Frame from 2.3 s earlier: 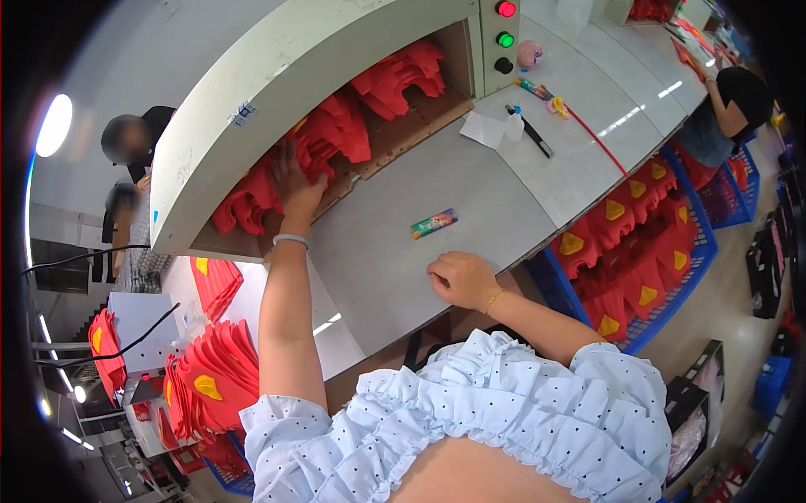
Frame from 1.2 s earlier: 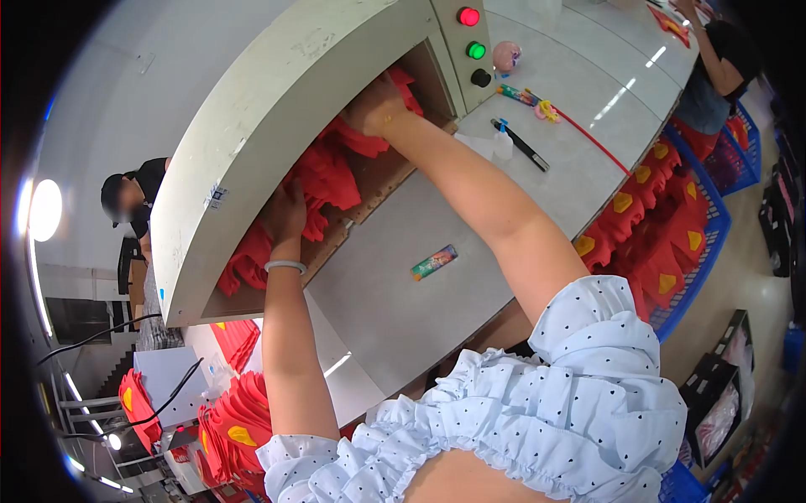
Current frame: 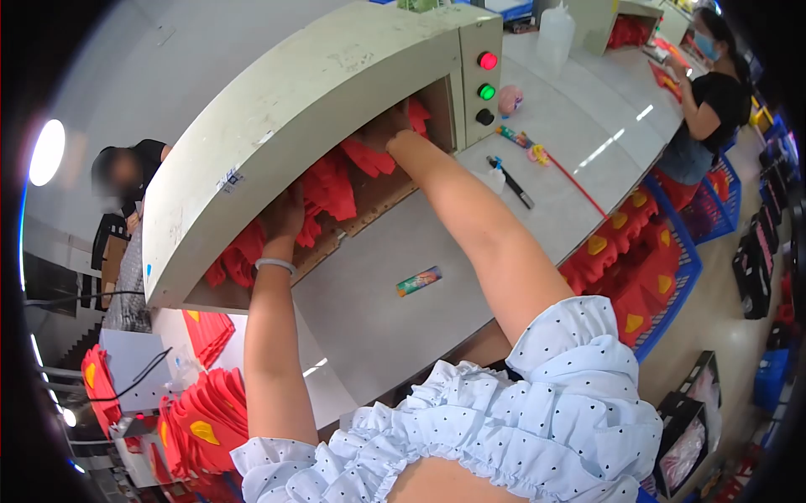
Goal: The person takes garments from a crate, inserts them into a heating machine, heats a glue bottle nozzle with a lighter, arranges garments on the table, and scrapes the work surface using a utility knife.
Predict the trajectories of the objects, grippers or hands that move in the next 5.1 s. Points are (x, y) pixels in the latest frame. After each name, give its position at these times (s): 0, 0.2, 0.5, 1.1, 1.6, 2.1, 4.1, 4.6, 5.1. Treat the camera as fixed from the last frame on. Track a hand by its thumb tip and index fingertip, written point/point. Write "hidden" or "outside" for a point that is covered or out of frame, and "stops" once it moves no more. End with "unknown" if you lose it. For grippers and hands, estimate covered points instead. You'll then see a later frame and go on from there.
colorful lighter: (418, 280) (418, 280) (418, 280) (418, 280) (418, 280) (418, 280) (422, 227) (420, 229) (427, 222)
left hand: (300, 183)/(280, 164) (307, 211)/(287, 188) (354, 370)/(339, 341) (353, 386)/(335, 364) (354, 386)/(336, 364) unknown
right hand: (344, 138)/(352, 96) (385, 168)/(390, 149) (511, 130)/(516, 133) (477, 113)/(489, 122) (505, 137)/(508, 139) (513, 184)/(516, 171) (409, 220)/(430, 235) (410, 219)/(432, 235) (423, 230)/(431, 228)

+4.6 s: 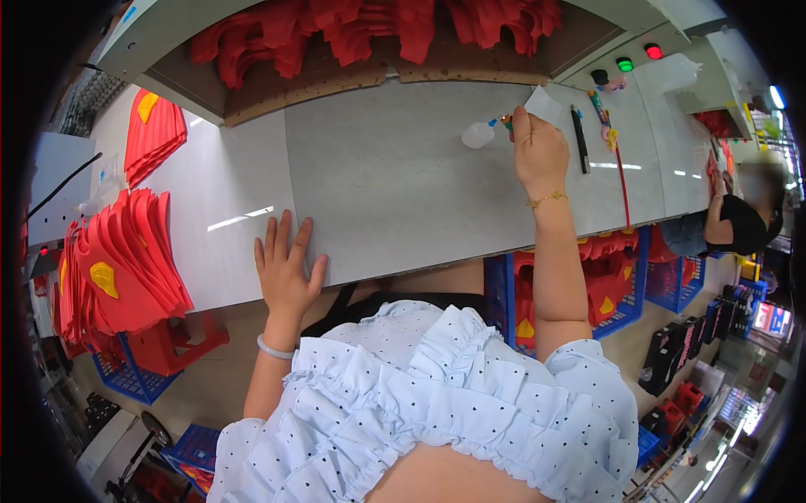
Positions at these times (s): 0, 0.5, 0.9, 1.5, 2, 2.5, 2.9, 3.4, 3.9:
colorful lighter: (508, 122) (519, 120) (497, 161) (505, 166) stops
small glue bottle with blue nozzle: (477, 136) (477, 136) (477, 136) (483, 140) (523, 133) (569, 142) (568, 133) stops
black utility knife: (581, 141) (581, 141) (581, 141) (581, 141) (581, 141) (581, 141) (583, 136) (609, 175) (597, 198)
right hand: (518, 106)/(516, 136) (519, 125)/(516, 128) (485, 157)/(502, 143) (476, 151)/(487, 145) (509, 143)/(518, 139) (559, 144)/(575, 146) (571, 150)/(581, 143) (607, 188)/(610, 177) (597, 208)/(595, 193)

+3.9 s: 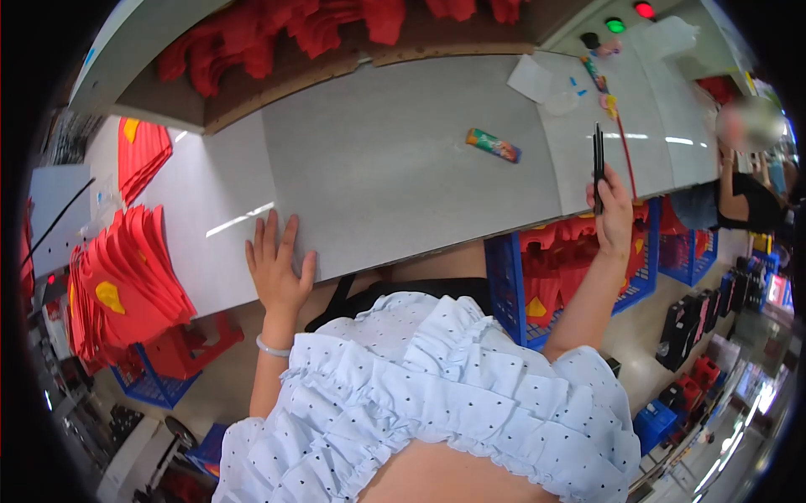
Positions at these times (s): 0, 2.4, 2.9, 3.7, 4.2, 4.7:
black utility knife: (598, 170) (421, 191) (425, 181) (426, 172) (426, 164) (459, 177)
right hand: (599, 181)/(596, 165) (467, 193)/(452, 174) (468, 192)/(454, 173) (479, 192)/(459, 167) (484, 186)/(461, 157) (507, 207)/(488, 177)

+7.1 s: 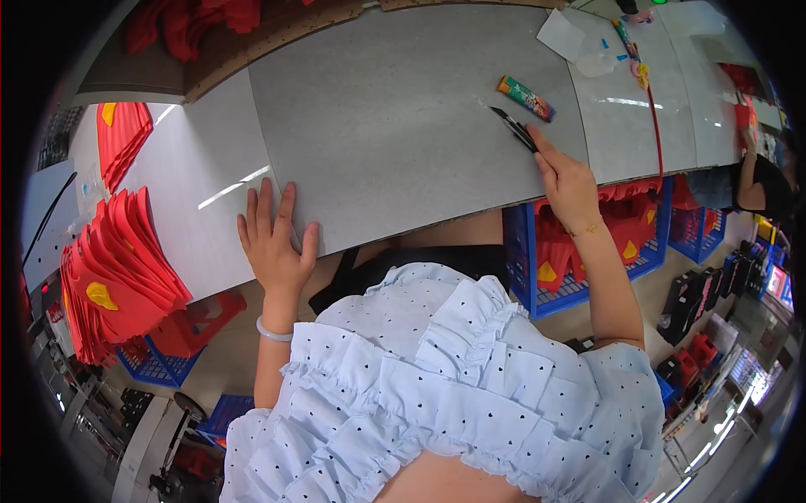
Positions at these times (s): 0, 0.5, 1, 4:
black utility knife: (520, 132) (519, 130) (517, 129) (489, 129)

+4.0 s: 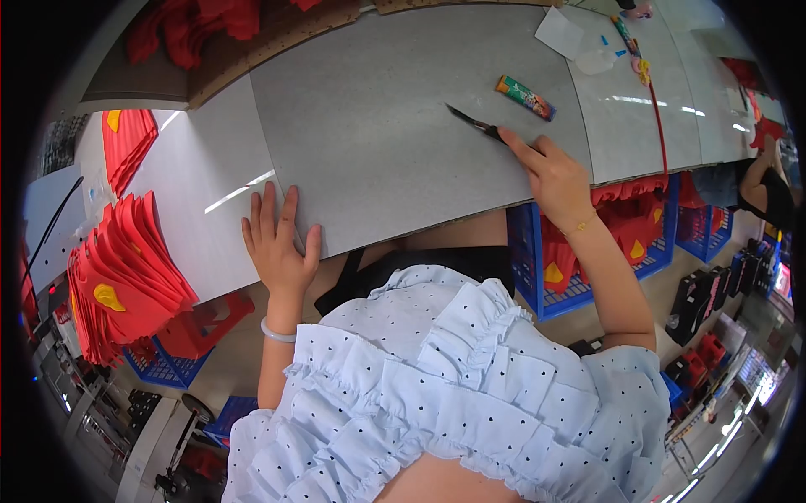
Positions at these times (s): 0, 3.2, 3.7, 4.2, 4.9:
black utility knife: (489, 130) (521, 115) (523, 120) (537, 149) (526, 163)
right hand: (535, 161)/(503, 129) (547, 138)/(534, 111) (548, 142)/(535, 115) (563, 174)/(550, 146) (553, 179)/(538, 155)

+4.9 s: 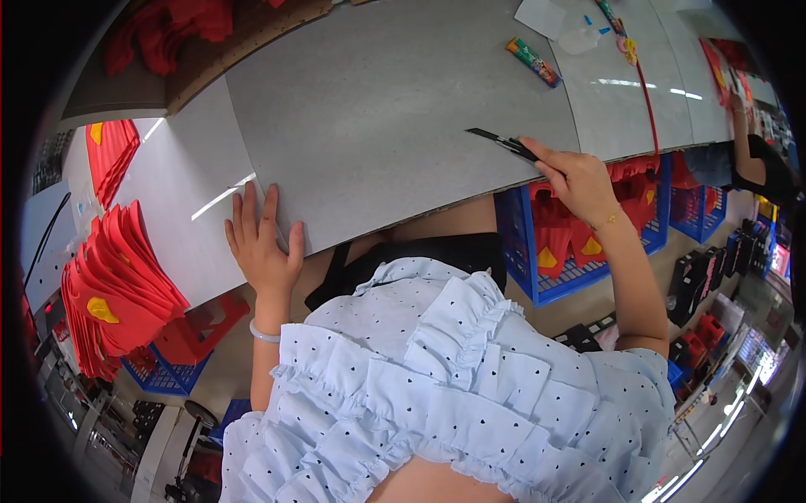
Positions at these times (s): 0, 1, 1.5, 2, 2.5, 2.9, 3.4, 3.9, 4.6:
black utility knife: (511, 146) (354, 220) (383, 221) (416, 180) (350, 143) (336, 159) (493, 161) (502, 156) (500, 152)
left hand: (296, 224)/(275, 188) (315, 223)/(316, 209) (254, 224)/(256, 226) (263, 336)/(261, 339) (263, 301)/(259, 302) (243, 294)/(242, 307) (213, 254)/(184, 240) (224, 241)/(208, 218) (222, 242)/(207, 218)
right hand: (540, 162)/(523, 137) (387, 238)/(375, 223) (408, 241)/(401, 226) (439, 192)/(426, 170) (390, 163)/(355, 141) (382, 164)/(348, 145) (519, 191)/(503, 159) (534, 179)/(517, 151) (536, 170)/(519, 142)

